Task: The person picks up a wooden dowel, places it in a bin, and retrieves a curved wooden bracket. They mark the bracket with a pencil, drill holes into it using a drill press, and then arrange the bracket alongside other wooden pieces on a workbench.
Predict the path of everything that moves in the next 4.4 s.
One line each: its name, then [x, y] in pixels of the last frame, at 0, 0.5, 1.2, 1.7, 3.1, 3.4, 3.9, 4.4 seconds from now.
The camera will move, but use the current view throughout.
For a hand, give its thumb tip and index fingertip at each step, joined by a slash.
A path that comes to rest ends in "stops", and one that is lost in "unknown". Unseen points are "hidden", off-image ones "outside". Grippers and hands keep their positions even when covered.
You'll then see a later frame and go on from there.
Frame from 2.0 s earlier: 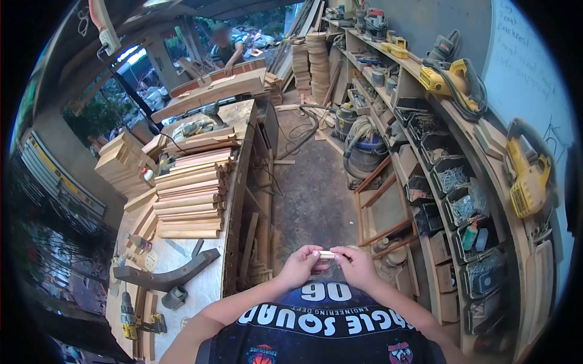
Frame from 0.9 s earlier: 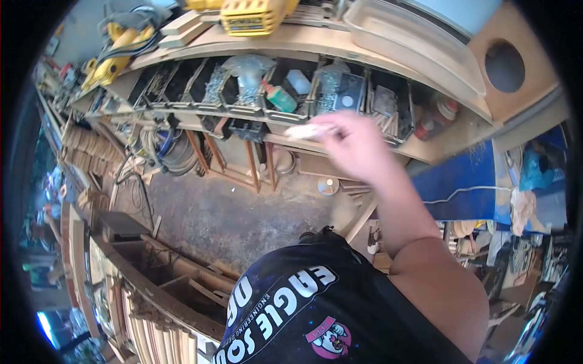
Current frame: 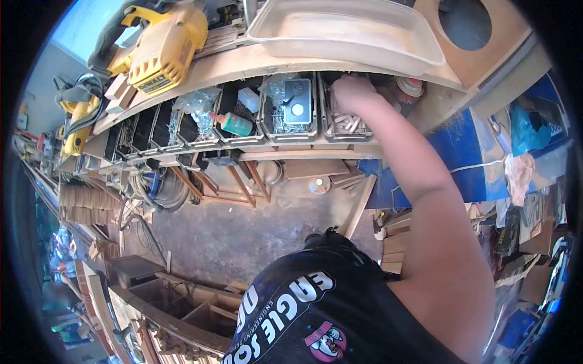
left hand: [255, 298]/[253, 299] [260, 302]/[259, 304] [262, 319]/[260, 318] [263, 326]/[261, 327] [257, 311]/[257, 312] [252, 306]/[252, 307] [248, 300]/[248, 301] [249, 305]/[248, 306]
right hand: [345, 100]/[343, 94] [358, 73]/[361, 59] outside outside [331, 160]/[340, 154] [357, 149]/[366, 144] [364, 167]/[372, 161] [359, 159]/[370, 148]

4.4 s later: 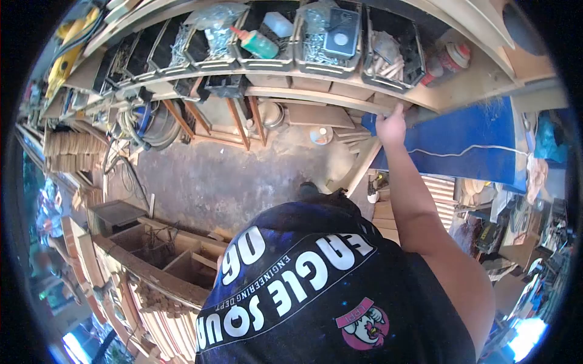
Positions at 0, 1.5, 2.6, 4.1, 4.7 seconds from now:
small wooden drawer: [269, 81] [264, 82] [254, 85] hidden hidden
left hand: [237, 256]/[236, 257] [242, 267]/[244, 266] [190, 260]/[200, 258] [216, 295]/[223, 293] [312, 344]/[313, 343]
right hand: [382, 112]/[395, 103] [270, 91]/[276, 81] [271, 210]/[277, 205] [169, 304]/[172, 310] [244, 346]/[238, 349]

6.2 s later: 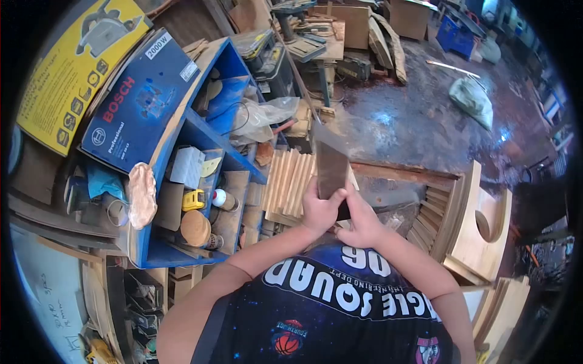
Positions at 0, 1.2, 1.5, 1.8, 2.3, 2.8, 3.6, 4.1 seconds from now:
dark curved wooden bracket with holes: [332, 166] [376, 51] [371, 48] [367, 21] [395, 5] outside [420, 2] outside
left hand: [344, 189]/[331, 177] [369, 57]/[352, 58] [357, 45]/[351, 48] [363, 25]/[358, 23] outside [380, 7]/[379, 10] [420, 2]/[417, 1] outside
right hand: [335, 228]/[343, 178] [408, 72]/[403, 53] [397, 66]/[384, 45] [413, 47]/[417, 52] [413, 25]/[409, 28] [426, 3]/[428, 3] [434, 12]/[430, 6] [417, 4]/[414, 2]

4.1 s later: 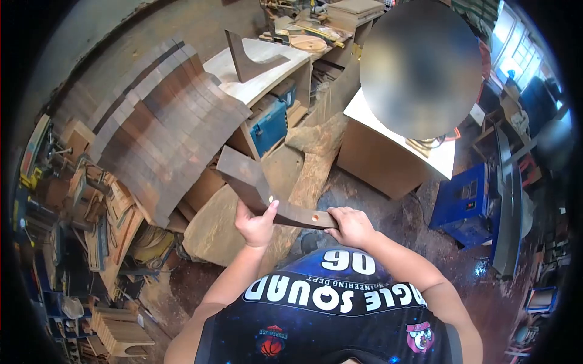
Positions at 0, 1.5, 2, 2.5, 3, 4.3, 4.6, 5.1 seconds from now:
dark curved wooden bracket with holes: [269, 202] [240, 71] [245, 56] [251, 54] stops
dark curved wooden bracket with holes: [248, 66] [248, 66] [250, 49] stops
brown curved wooden bracket: [217, 98] [217, 98] [217, 98] [215, 96] [216, 87] [265, 87] [249, 88] [210, 71]
left hand: [274, 201]/[257, 188] [294, 148]/[282, 151] [298, 188]/[293, 194] [301, 223]/[303, 229] [271, 223]/[275, 231] [298, 32]/[281, 12] [234, 50]/[213, 51] [201, 58]/[210, 56]
right hand: [329, 228]/[331, 211] [277, 66]/[267, 56] [274, 61]/[273, 51] [234, 109]/[230, 93] [245, 91]/[247, 85] [297, 97]/[291, 86] [304, 83]/[297, 74] [265, 2]/outside

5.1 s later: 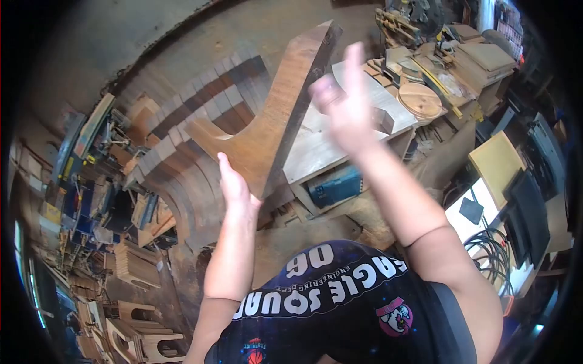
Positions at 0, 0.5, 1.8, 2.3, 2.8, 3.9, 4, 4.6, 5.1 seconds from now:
dark curved wooden bracket with holes: [381, 120] [381, 120] [381, 120] [333, 87] [328, 88] [341, 102] [342, 99] [351, 77] [358, 75]
brown curved wooden bracket: [255, 141] [215, 169] [302, 125] [326, 106] [332, 108] [338, 112] [339, 112] [329, 106] [330, 105]
left hand: [220, 152]/[242, 140] [186, 202]/[199, 187] [310, 130]/[292, 126] [329, 103]/[314, 100] [333, 112]/[321, 105] [335, 116]/[318, 102] [335, 118]/[319, 102] [333, 117]/[327, 117] [330, 114]/[325, 115]
right hand: [308, 87]/[356, 49] [249, 134]/[265, 101] [325, 135]/[330, 106] [368, 131]/[377, 105] [367, 131]/[372, 102] [371, 128]/[372, 101] [374, 116]/[383, 100] [375, 115]/[388, 103] [380, 114]/[392, 106]

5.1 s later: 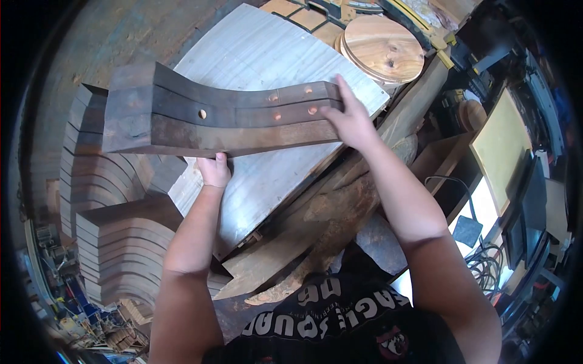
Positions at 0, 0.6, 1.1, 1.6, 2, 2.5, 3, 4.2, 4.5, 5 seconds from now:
dark curved wooden bracket with holes: [219, 116] [219, 115] [220, 116] [221, 116] [222, 114] [221, 115] [226, 114] [230, 112] [233, 109] [244, 110]
brown curved wooden bracket: [213, 140] [216, 139] [216, 139] [217, 139] [218, 138] [218, 139] [222, 138] [228, 135] [230, 132] [237, 132]
pencil: hidden hidden hidden hidden hidden hidden [269, 83] [307, 60] [304, 115] [305, 111]
left hand: [221, 152]/[220, 136] [224, 150]/[222, 138] [232, 148]/[224, 141] [239, 149]/[226, 142] stops
right hand: [316, 114]/[338, 81] [322, 144]/[340, 92] stops

